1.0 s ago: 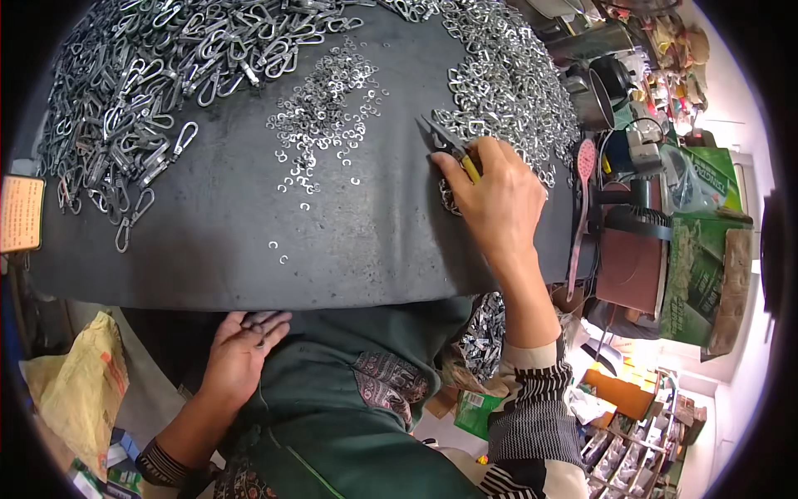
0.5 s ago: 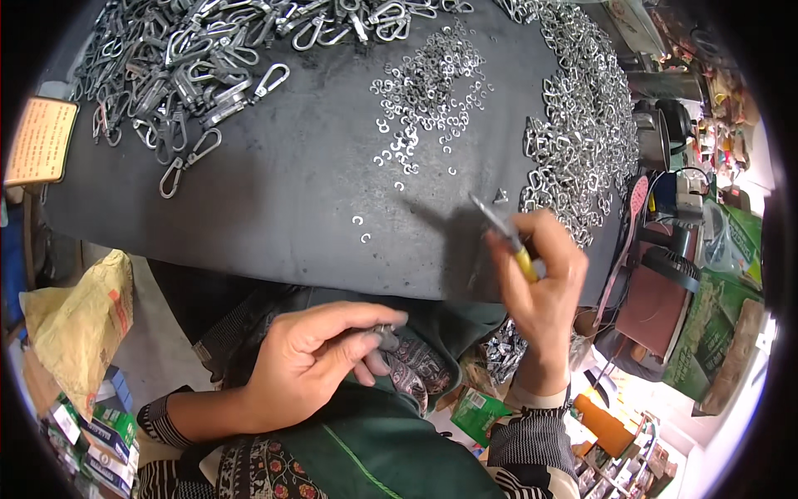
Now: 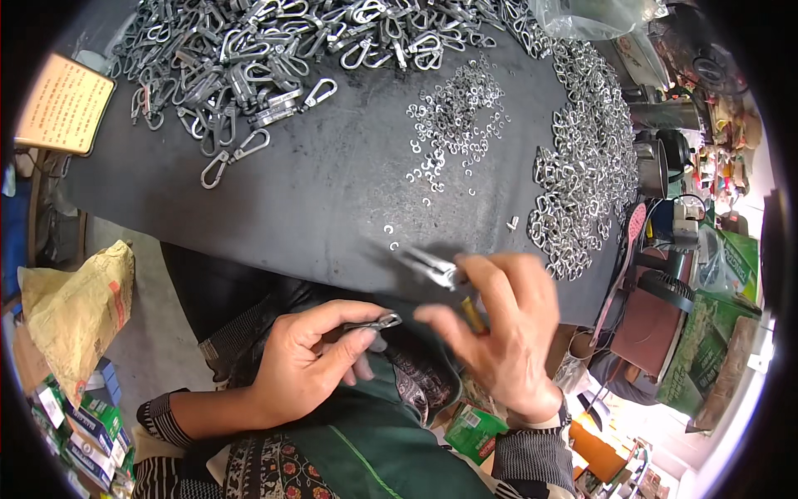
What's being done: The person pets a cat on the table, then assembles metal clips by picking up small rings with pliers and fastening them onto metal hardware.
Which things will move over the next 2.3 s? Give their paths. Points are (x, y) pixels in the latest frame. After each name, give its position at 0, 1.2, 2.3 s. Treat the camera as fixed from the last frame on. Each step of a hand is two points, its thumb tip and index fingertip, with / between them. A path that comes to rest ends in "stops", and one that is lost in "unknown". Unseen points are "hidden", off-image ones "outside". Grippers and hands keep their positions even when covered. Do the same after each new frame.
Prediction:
yellow-handled pliers: (446, 276) (444, 329) (591, 188)
metal snap hook with swivel eye: (374, 324) (371, 341) (182, 231)
left hand: (369, 334)/(386, 308) (367, 347)/(375, 337) (146, 209)/(160, 172)
right hand: (429, 309)/(464, 266) (439, 341)/(455, 300) (607, 212)/(610, 207)

